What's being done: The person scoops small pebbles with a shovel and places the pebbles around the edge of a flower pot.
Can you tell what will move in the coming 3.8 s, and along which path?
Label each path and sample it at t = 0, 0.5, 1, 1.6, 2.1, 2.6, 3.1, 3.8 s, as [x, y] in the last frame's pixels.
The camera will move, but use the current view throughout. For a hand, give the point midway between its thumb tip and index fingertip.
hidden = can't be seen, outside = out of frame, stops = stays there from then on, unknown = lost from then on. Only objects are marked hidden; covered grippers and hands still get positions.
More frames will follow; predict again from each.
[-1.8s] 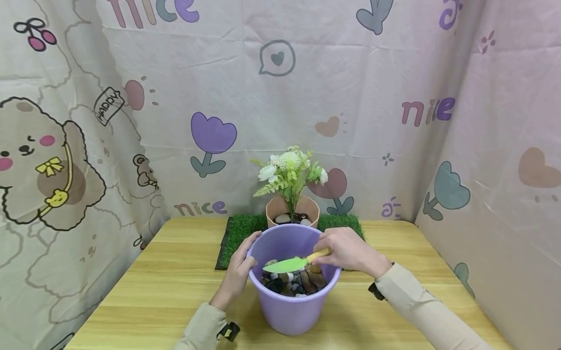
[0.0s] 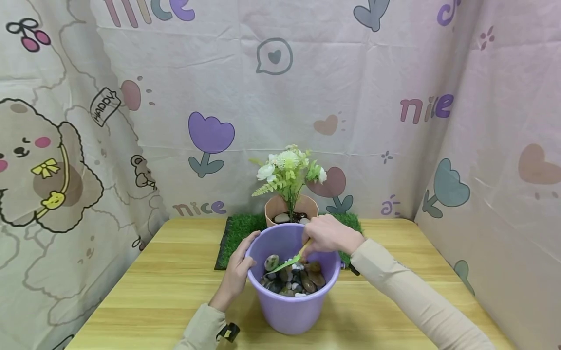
green shovel with orange handle: [294, 260] [293, 259] [293, 253] [293, 250] [293, 252] [294, 247] [301, 243] [311, 220]
large gray oval pebble: [272, 262] [279, 260] [274, 257] [271, 251] [269, 254] [270, 247] [277, 240] [289, 216]
right hand: [303, 257] [300, 256] [299, 251] [301, 248] [300, 251] [301, 247] [311, 244] [321, 223]

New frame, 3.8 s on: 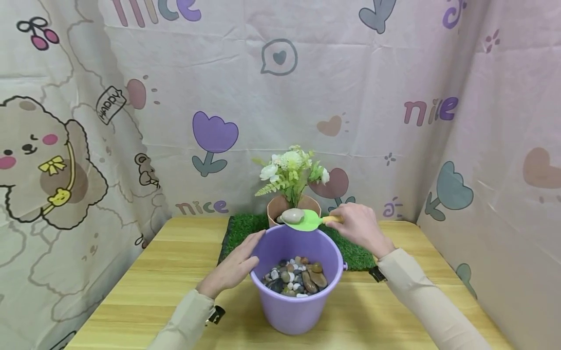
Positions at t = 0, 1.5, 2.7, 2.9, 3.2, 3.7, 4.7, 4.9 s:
green shovel with orange handle: [314, 221] [301, 217] [305, 210] [307, 212] [309, 215] [317, 225] [314, 259] [317, 271]
right hand: [323, 223] [310, 220] [314, 216] [315, 219] [318, 222] [328, 232] [320, 262] [322, 271]

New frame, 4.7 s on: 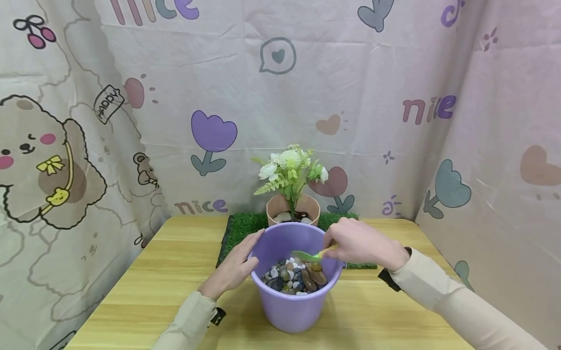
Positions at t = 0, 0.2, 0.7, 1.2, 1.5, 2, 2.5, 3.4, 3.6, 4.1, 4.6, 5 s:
green shovel with orange handle: [313, 258] [316, 269] [316, 272] [315, 267] [314, 264] [313, 259] [310, 252] [304, 249] [303, 249] [304, 248] [311, 239] [314, 230]
long flat brown stone: [318, 277] [318, 277] [316, 271] [313, 265] [312, 261] [307, 255] [300, 246] [290, 241] [288, 243] [289, 241] [295, 232] [298, 221]
small round yellow pebble: [316, 266] [316, 265] [315, 262] [313, 259] [309, 256] [305, 248] [296, 239] [279, 234] [278, 236] [277, 267] stops
right hand: [319, 261] [321, 269] [320, 267] [320, 263] [323, 264] [321, 266] [318, 258] [316, 249] [316, 249] [317, 248] [323, 242] [323, 234]

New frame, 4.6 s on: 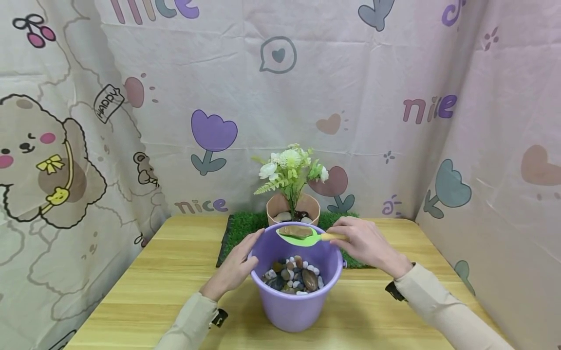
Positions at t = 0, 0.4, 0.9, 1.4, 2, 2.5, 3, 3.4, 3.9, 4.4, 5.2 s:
green shovel with orange handle: [311, 238] [314, 230] [313, 220] [312, 213] [314, 213] [312, 216] [312, 225] [310, 238] [307, 264] [307, 272] [306, 261]
long flat brown stone: [295, 231] [298, 221] [302, 210] hidden hidden hidden hidden hidden hidden hidden hidden
right hand: [324, 241] [323, 234] [320, 224] [316, 221] [318, 220] [319, 223] [320, 231] [318, 245] [313, 264] [316, 270] [312, 262]

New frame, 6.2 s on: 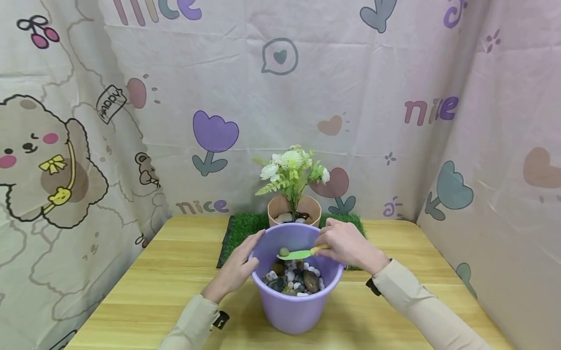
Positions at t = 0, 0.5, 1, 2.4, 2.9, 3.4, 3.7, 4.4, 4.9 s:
green shovel with orange handle: [304, 254] [306, 261] [308, 268] [305, 252] [303, 249] [300, 245] [301, 244] [301, 245] [307, 236]
small tan pebble: hidden hidden hidden [282, 252] [276, 248] [271, 242] [270, 240] [280, 243] [287, 232]
small reddish-brown pebble: hidden hidden hidden [288, 249] [282, 244] [278, 238] [278, 236] [288, 244] [294, 234]
right hand: [308, 256] [312, 260] [316, 265] [310, 255] [312, 252] [311, 248] [311, 247] [313, 249] [320, 242]

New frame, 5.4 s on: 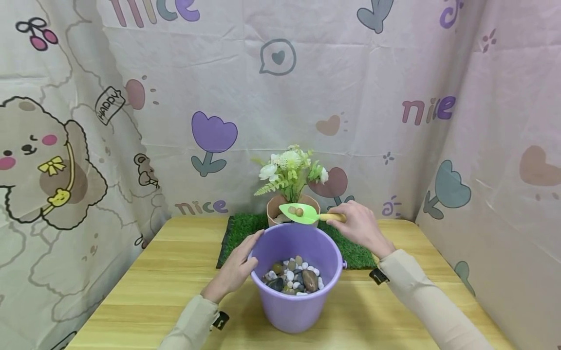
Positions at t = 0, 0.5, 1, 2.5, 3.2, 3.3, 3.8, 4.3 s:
green shovel with orange handle: [311, 216] [316, 210] [316, 207] [329, 221] [328, 220] [328, 220] [321, 229] [312, 248]
right hand: [324, 220] [326, 215] [327, 213] [340, 229] [337, 229] [337, 228] [329, 236] [320, 251]

